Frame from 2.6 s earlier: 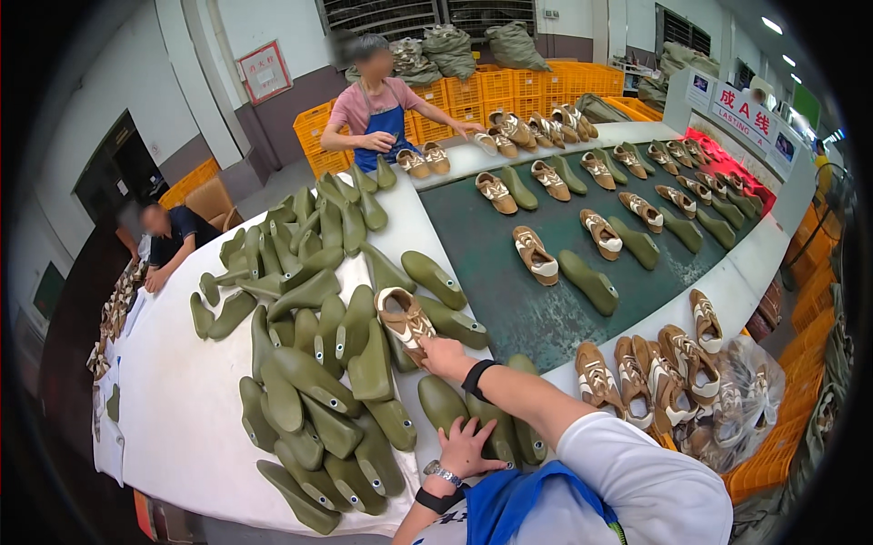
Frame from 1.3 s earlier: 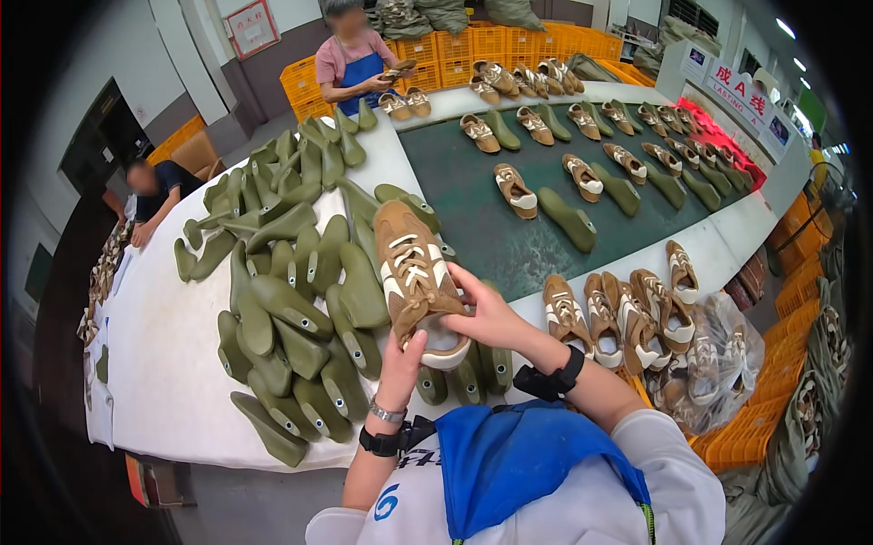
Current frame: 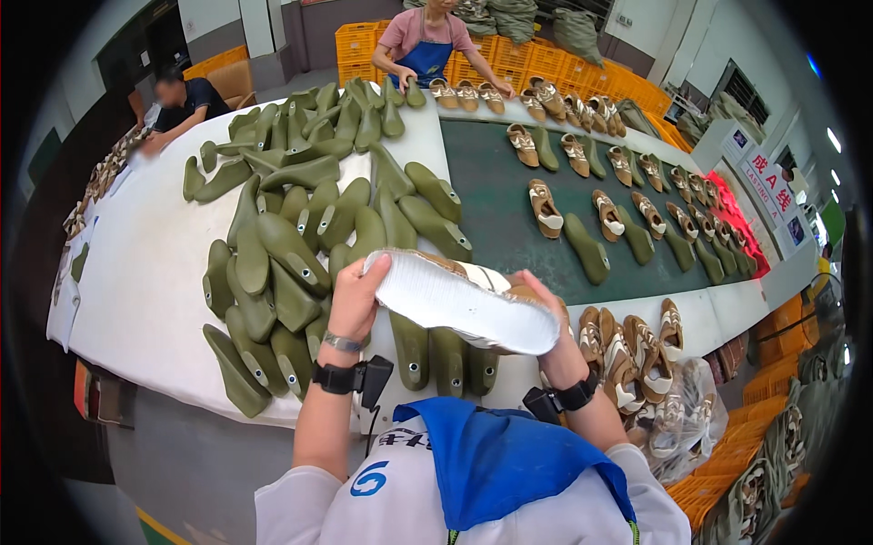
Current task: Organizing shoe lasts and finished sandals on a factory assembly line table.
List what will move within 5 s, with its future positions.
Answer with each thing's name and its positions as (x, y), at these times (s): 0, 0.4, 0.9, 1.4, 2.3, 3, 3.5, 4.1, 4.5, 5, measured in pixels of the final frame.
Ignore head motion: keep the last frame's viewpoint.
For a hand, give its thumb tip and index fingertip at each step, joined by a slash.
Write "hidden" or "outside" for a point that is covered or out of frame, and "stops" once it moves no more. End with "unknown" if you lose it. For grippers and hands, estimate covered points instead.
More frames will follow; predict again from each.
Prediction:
brown and white sneaker: (464, 300) (465, 292) (464, 297) (476, 236) (481, 206) (501, 211) stops
green shoe last: (480, 365) (480, 365) (480, 365) (480, 365) (480, 365) (484, 333) (525, 242) (529, 246) (572, 256) (572, 256)
left hand: (386, 257)/(395, 261) (394, 285)/(406, 284) (421, 307)/(431, 308) (437, 389)/(444, 345) (432, 394)/(436, 349) (429, 385)/(439, 341) (432, 385)/(440, 342) (428, 381)/(437, 340) (418, 377)/(430, 337) (406, 365)/(415, 331)
right hand: (523, 275)/(507, 278) (535, 271)/(531, 267) (528, 271)/(522, 270) (492, 210)/(490, 205) (477, 238)/(484, 218) (482, 363)/(477, 347) (530, 258)/(522, 247) (531, 285)/(518, 273) (459, 349)/(448, 331) (417, 376)/(428, 329)

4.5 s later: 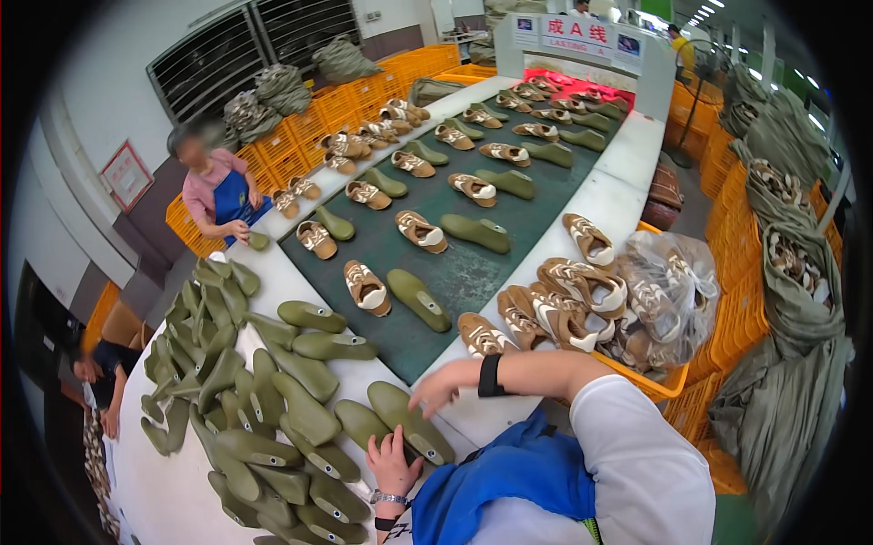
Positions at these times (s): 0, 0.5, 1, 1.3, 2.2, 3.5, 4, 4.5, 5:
left hand: (420, 461)/(400, 429) (404, 461)/(387, 431) (409, 455)/(388, 427) (411, 452)/(387, 427) (419, 455)/(392, 425) (422, 445)/(398, 422) (428, 443)/(407, 412) (427, 407)/(432, 370) (435, 415)/(433, 379)
right hand: (429, 419)/(412, 409) (415, 465)/(393, 424) (425, 458)/(399, 421) (427, 455)/(401, 419) (421, 458)/(393, 422) unknown

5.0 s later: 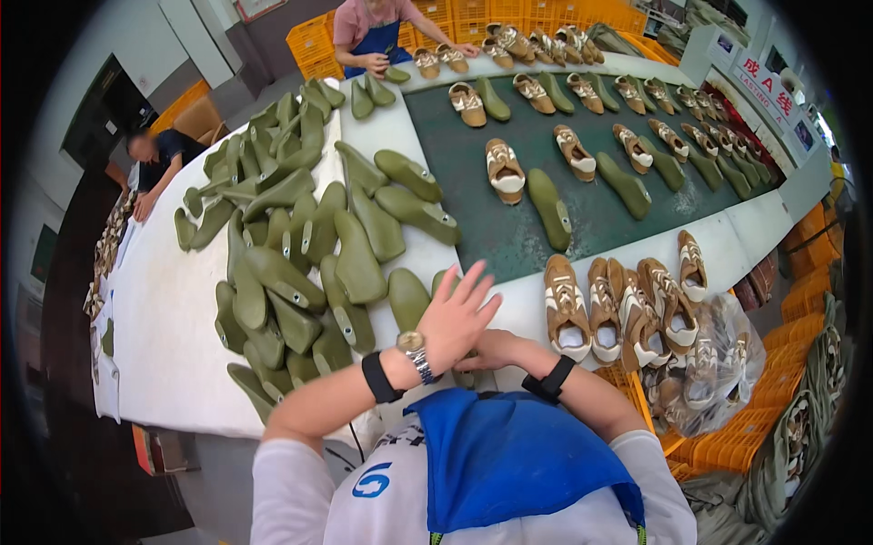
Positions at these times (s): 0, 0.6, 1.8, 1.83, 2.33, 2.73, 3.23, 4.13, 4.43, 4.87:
brown and white sneaker: (566, 307) (566, 307) (566, 307) (566, 307) (566, 307) (564, 304) (513, 313) (498, 194) (452, 188) (448, 168)
green shoe last: (408, 174) (404, 166) (482, 210) (482, 210) (482, 210) (482, 210) (482, 210) (482, 210) (482, 210) (483, 193)
left hand: (477, 331)/(496, 296) (471, 366)/(461, 324) (464, 358)/(454, 317) (463, 358)/(453, 317) (459, 354)/(450, 313) (458, 355)/(449, 313) (437, 275)/(430, 251) (467, 357)/(452, 319) stops
right hand: (458, 368)/(456, 349) (434, 188)/(424, 173) (465, 259)/(468, 255) (459, 270)/(460, 265) (478, 338)/(483, 333) (547, 349)/(556, 344) (577, 314)/(552, 317) (527, 204)/(522, 199) (459, 198)/(460, 193) (480, 200)/(476, 189)

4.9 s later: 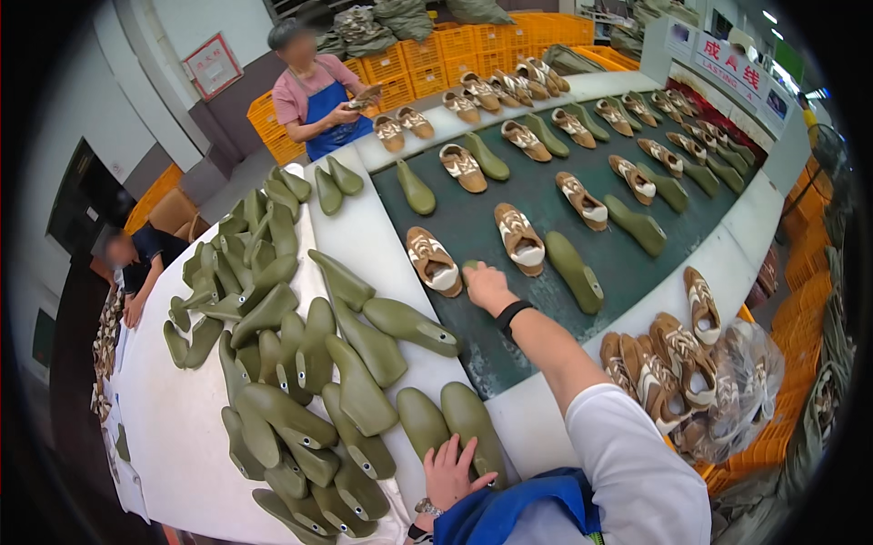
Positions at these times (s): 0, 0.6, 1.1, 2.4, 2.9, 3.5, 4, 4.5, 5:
brown and white sneaker: (434, 262) (434, 262) (434, 262) (450, 236) (451, 263) (460, 260) stops
green shoe last: (479, 282) (497, 312) (522, 307) stops
green shoe last: (473, 432) (473, 432) (473, 432) (473, 432) (473, 432) (473, 432) (467, 437) (504, 429) (500, 427)
green shoe last: (426, 426) (426, 426) (426, 426) (426, 426) (426, 426) (426, 426) (426, 429) (463, 419) (458, 416)
green shoe last: (362, 387) (362, 387) (362, 387) (362, 387) (362, 387) (362, 387) (362, 387) (360, 383) (371, 403)
left hand: (495, 473)/(474, 440) (491, 468)/(470, 437) (488, 468)/(468, 435) (494, 471)/(472, 439) (495, 471)/(472, 439) (474, 458)/(456, 435) (413, 434)/(404, 419) (383, 394)/(351, 370) (375, 397)/(347, 389)
right hand: (477, 290)/(469, 277) (500, 333)/(494, 306) (436, 386)/(431, 374) (490, 243)/(470, 245) (460, 294)/(455, 286) (447, 401)/(439, 380) (436, 472)/(425, 438) (464, 453)/(462, 425) (460, 454)/(458, 427)

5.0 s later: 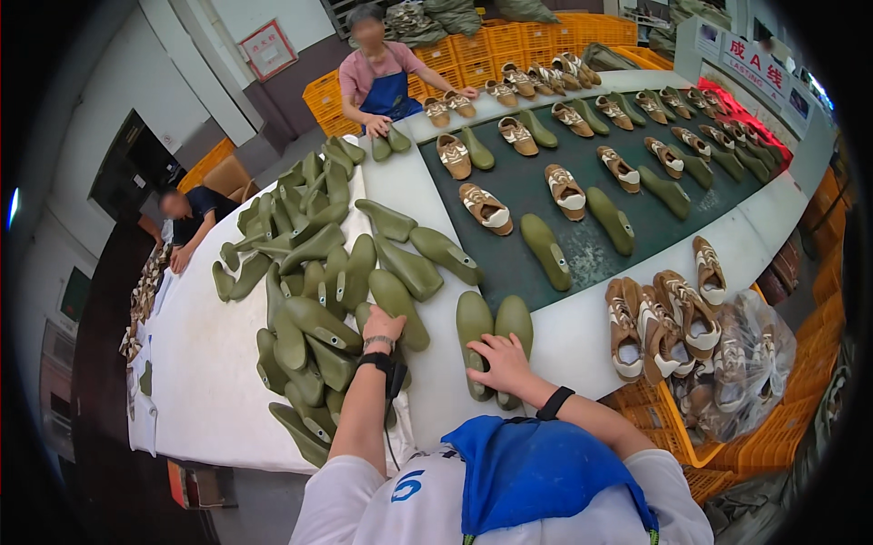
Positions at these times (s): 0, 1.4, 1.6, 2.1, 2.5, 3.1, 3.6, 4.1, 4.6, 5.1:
green shoe last: (398, 308) (428, 347) stops
green shoe last: (409, 268) (404, 264) (398, 266) (392, 274) stops
green shoe last: (445, 255) (445, 255) (445, 255) (445, 255) (445, 255) (462, 247) (481, 257) (500, 252) stops
green shoe last: (386, 219) (386, 219) (386, 219) (386, 219) (386, 219) (386, 219) (386, 219) (387, 216) (401, 216) (422, 266)
left hand: (403, 319)/(379, 312) (441, 296)/(423, 260) (435, 302)/(419, 265) (393, 301)/(376, 288) (478, 373)/(460, 339) (486, 384)/(462, 351) (485, 383)/(461, 351) (492, 385)/(468, 355) (499, 387)/(474, 357) (485, 380)/(462, 351)
right hand: (471, 372)/(472, 345) (471, 374)/(473, 347) (470, 374)/(471, 348) (469, 371)/(470, 344) (478, 336)/(474, 319) (465, 266)/(478, 253) (488, 280)/(495, 262) (430, 235)/(418, 224) (410, 247)/(419, 219) (455, 287)/(456, 274)

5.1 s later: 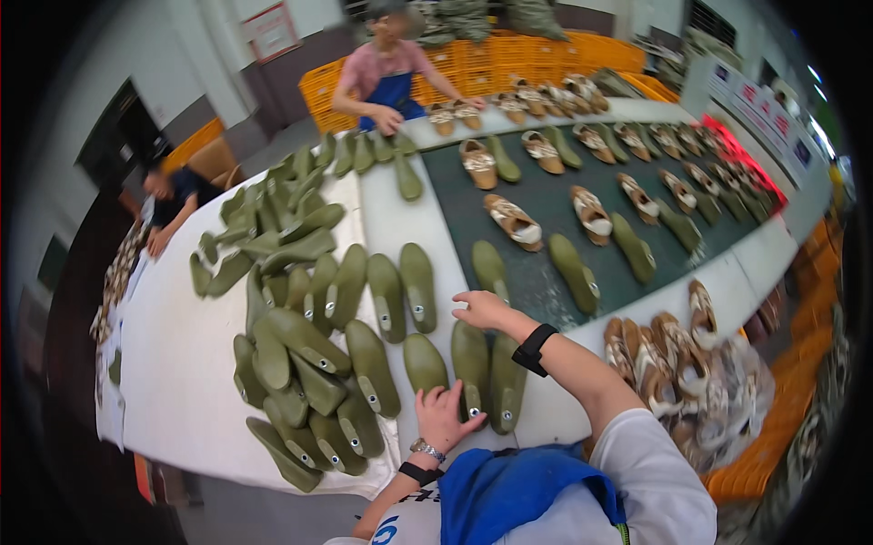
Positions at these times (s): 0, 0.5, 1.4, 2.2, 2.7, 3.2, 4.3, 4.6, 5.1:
brown and white sneaker: (651, 368) (651, 368) (637, 379) (514, 408) (498, 405) (492, 405) (467, 247) stops
green shoe last: (491, 274) (491, 274) (491, 274) (491, 274) (491, 274) (491, 274) (491, 274) (514, 272) (510, 271)
left hand: (481, 414)/(459, 383) (465, 409)/(450, 381) (458, 416)/(446, 393) (495, 387)/(500, 375) (476, 376)/(483, 380) (448, 365)/(466, 388) (470, 420)/(462, 402) (470, 417)/(463, 398) (468, 412)/(461, 394)
right hand: (454, 315)/(455, 299) (466, 399)/(477, 363) (639, 408)/(646, 403) (548, 443)/(549, 402) (536, 414)/(536, 373) (542, 432)/(535, 423) (489, 271)/(480, 261) (526, 292)/(529, 273) (513, 295)/(515, 265)

